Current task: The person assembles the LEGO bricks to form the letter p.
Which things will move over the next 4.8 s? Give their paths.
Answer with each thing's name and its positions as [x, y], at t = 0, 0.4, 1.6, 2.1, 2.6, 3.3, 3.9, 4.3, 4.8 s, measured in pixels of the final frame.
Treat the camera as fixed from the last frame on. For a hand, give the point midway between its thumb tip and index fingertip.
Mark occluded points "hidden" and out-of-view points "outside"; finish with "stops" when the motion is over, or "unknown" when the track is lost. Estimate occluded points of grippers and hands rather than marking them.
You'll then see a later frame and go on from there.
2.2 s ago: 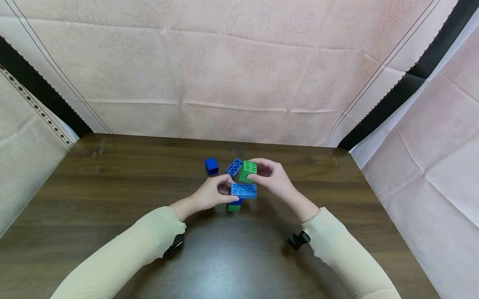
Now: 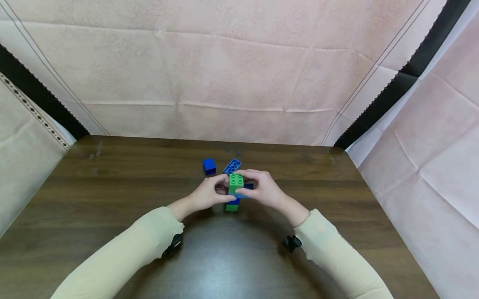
right hand: [232, 183] [233, 183] [232, 181] [230, 181] [230, 182] [235, 155] [214, 158] [208, 161] [205, 166]

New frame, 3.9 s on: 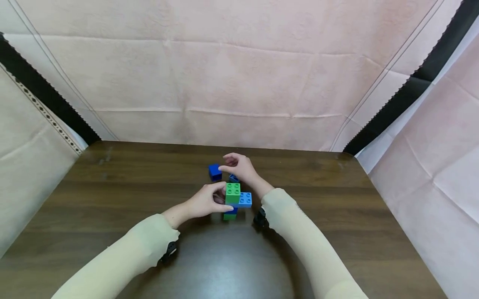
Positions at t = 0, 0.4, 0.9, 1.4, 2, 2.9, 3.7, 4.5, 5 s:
dark blue square LEGO brick: [215, 171] [214, 171] [215, 171] [217, 171] [218, 162] [233, 161] [245, 166] [254, 182] [254, 187]
right hand: [220, 163] [214, 166] [211, 171] [212, 170] [218, 159] [231, 159] [242, 164] [250, 180] [249, 185]

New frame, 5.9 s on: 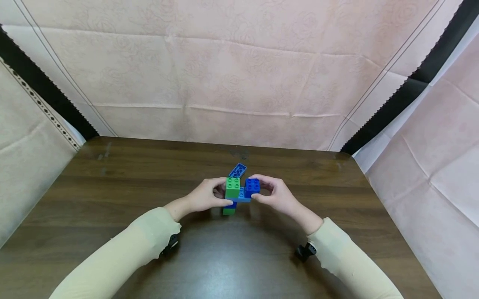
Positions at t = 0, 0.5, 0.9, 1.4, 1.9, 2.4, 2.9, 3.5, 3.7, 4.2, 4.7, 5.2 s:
light blue long LEGO brick: [238, 171] [238, 171] [238, 171] [238, 171] [238, 171] [238, 171] [239, 171] [245, 168] [248, 166] [251, 164] [255, 164] [256, 164]
right hand: [248, 187] [247, 186] [245, 185] [250, 177] [246, 163] [238, 168] [236, 172] [244, 169] [246, 166] [248, 164] [251, 164] [252, 164]

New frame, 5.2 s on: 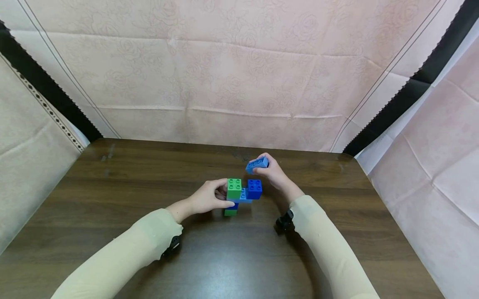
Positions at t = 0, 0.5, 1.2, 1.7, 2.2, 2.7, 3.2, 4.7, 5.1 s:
light blue long LEGO brick: [257, 164] [259, 158] [261, 157] [260, 158] [254, 163] [244, 176] [242, 180] stops
right hand: [254, 165] [254, 161] [259, 160] [257, 157] [250, 163] [239, 176] [237, 182] [231, 181] [245, 181]

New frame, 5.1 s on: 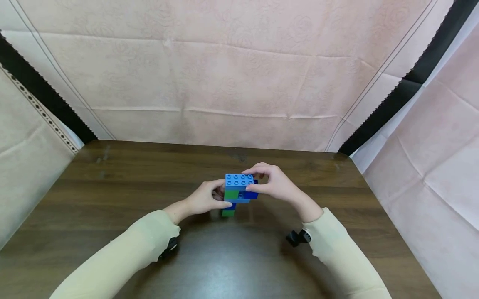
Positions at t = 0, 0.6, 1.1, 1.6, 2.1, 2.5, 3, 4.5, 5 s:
green square LEGO brick: [231, 194] [231, 194] [231, 194] [233, 190] [235, 182] [237, 174] [238, 166] [233, 180] [234, 183]
dark blue square LEGO brick: [251, 194] [252, 194] [251, 194] [252, 190] [254, 183] [256, 177] [256, 169] [249, 181] [249, 184]
light blue long LEGO brick: [239, 182] [240, 182] [239, 182] [241, 177] [243, 168] [245, 160] [245, 154] [239, 171] [238, 174]
green and blue LEGO stack: [231, 206] [231, 206] [230, 206] [232, 205] [234, 201] [235, 197] [235, 189] [234, 198] [235, 200]
left hand: [232, 196] [232, 196] [230, 198] [229, 207] [232, 202] [232, 206] [230, 199] [229, 215] [228, 218]
right hand: [242, 181] [243, 182] [242, 183] [247, 177] [248, 168] [251, 161] [251, 156] [246, 173] [246, 177]

